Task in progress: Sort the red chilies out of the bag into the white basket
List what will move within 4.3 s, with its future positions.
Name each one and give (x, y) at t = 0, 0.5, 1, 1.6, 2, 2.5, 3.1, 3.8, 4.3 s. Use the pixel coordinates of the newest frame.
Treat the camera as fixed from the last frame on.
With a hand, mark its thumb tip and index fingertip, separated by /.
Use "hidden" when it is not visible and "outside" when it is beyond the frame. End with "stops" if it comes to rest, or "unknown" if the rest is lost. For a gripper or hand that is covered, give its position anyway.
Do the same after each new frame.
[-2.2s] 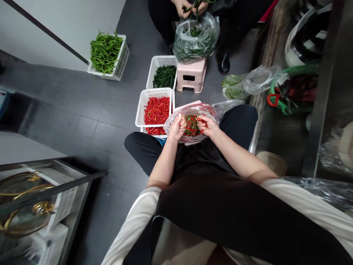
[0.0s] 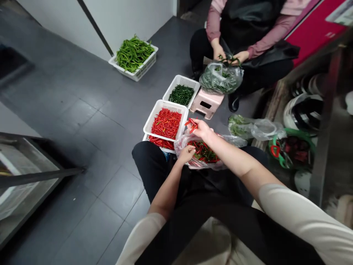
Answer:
left hand: (196, 151)/(196, 149) (193, 149)/(195, 148) (188, 151)/(182, 143) (185, 146)/(178, 137) (205, 145)/(202, 145) (213, 146)/(208, 151) (210, 146)/(206, 147) (215, 155)/(209, 159) (214, 155)/(209, 160)
right hand: (192, 120)/(192, 119) (178, 107)/(175, 112) (203, 151)/(201, 151) (195, 150)/(194, 151) (211, 152)/(211, 151) (215, 151)/(213, 151) (216, 150)/(214, 152) (215, 142)/(211, 141) (216, 143)/(213, 144)

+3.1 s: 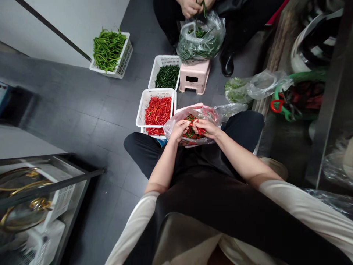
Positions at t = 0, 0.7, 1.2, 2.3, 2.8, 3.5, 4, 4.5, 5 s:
handful of red chilies: (200, 129) (196, 123) (196, 122) (202, 132) (201, 133) (200, 134) (197, 131) (199, 132) (196, 132)
left hand: (190, 121)/(189, 124) (198, 129)/(194, 135) (197, 129)/(194, 135) (183, 130)/(184, 127) (184, 126)/(183, 125) (187, 130)/(187, 128) (189, 127)/(188, 126) stops
right hand: (194, 124)/(195, 126) (197, 116)/(194, 116) (198, 117)/(197, 118) (198, 127)/(200, 125) (194, 126)/(196, 127) (195, 131)/(197, 130) (192, 128)/(194, 127) (194, 125)/(198, 128) (191, 126)/(195, 129)

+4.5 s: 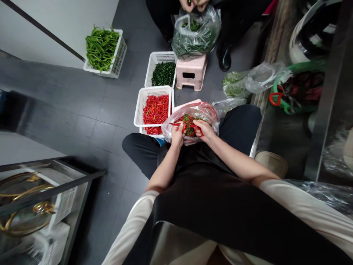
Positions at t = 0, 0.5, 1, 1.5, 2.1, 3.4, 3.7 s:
left hand: (184, 122)/(183, 123) (186, 123)/(185, 123) (186, 125)/(187, 126) (184, 126)/(185, 127) (188, 127)/(189, 127) (187, 128)/(186, 133) (186, 129)/(186, 131)
right hand: (192, 122)/(197, 125) (189, 123)/(194, 126) (189, 129)/(192, 130) (190, 125)/(191, 126) (192, 123)/(194, 125) (189, 122)/(192, 122) (187, 119)/(189, 119)

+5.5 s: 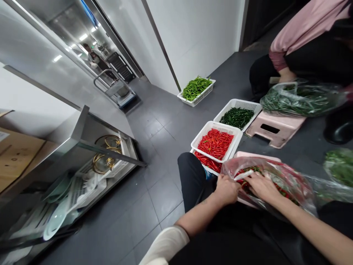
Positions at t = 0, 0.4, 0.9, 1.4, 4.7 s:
left hand: (239, 192)/(239, 192) (256, 189)/(258, 176) (270, 195)/(268, 173) (265, 199)/(262, 172) (273, 191)/(271, 183)
right hand: (251, 184)/(244, 180) (271, 192)/(266, 185) (266, 184)/(262, 174) (267, 185)/(274, 171) (261, 177)/(265, 180)

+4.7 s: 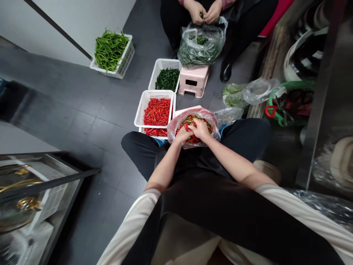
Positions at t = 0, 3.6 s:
left hand: (197, 132)/(195, 127) (183, 137)/(181, 134)

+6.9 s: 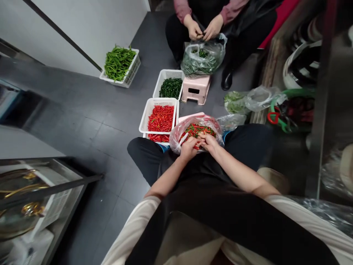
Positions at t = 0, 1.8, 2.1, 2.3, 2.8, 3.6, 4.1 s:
left hand: (196, 140)/(198, 140) (155, 116)/(148, 112) unknown
right hand: (196, 134)/(201, 136) (165, 107)/(166, 109) (187, 140)/(187, 141) (184, 146)/(180, 146) (185, 147)/(185, 145) (202, 130)/(199, 123) (198, 134)/(201, 136)

